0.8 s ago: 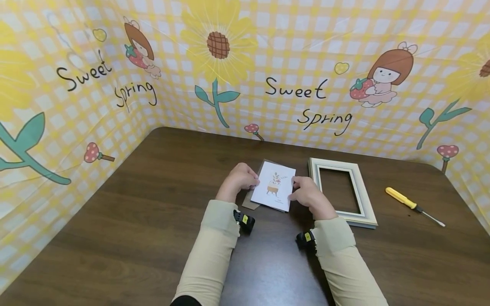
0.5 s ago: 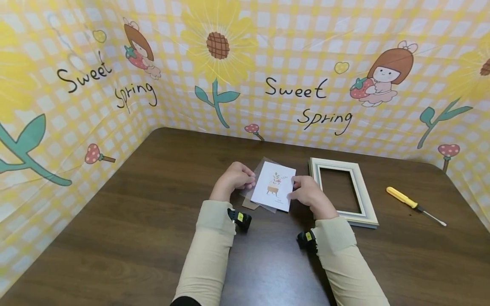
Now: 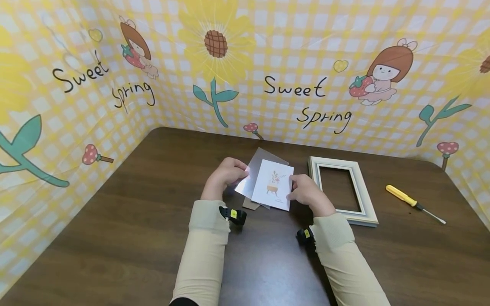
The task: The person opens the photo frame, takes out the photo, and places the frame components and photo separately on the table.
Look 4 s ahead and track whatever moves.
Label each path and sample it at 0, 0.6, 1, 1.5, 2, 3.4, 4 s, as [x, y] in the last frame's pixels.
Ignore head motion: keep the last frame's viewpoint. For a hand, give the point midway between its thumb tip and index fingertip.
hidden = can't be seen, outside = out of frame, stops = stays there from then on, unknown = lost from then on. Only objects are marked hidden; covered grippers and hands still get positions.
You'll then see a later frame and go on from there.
clear plastic sheet: [262, 178] [245, 167] [229, 165] [229, 173] [228, 176] stops
left hand: [240, 172] [221, 161] [206, 162] [208, 168] [204, 170] [250, 171] [249, 174]

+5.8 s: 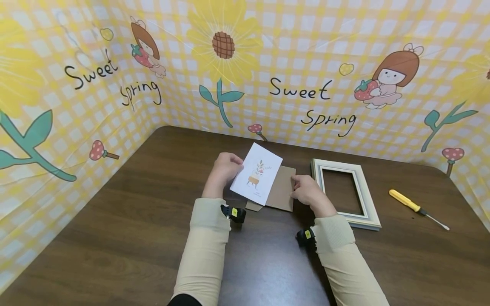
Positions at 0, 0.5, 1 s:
white photo with plant illustration: [256, 173] [243, 168] [221, 165]
left hand: [235, 165] [220, 160] [199, 157]

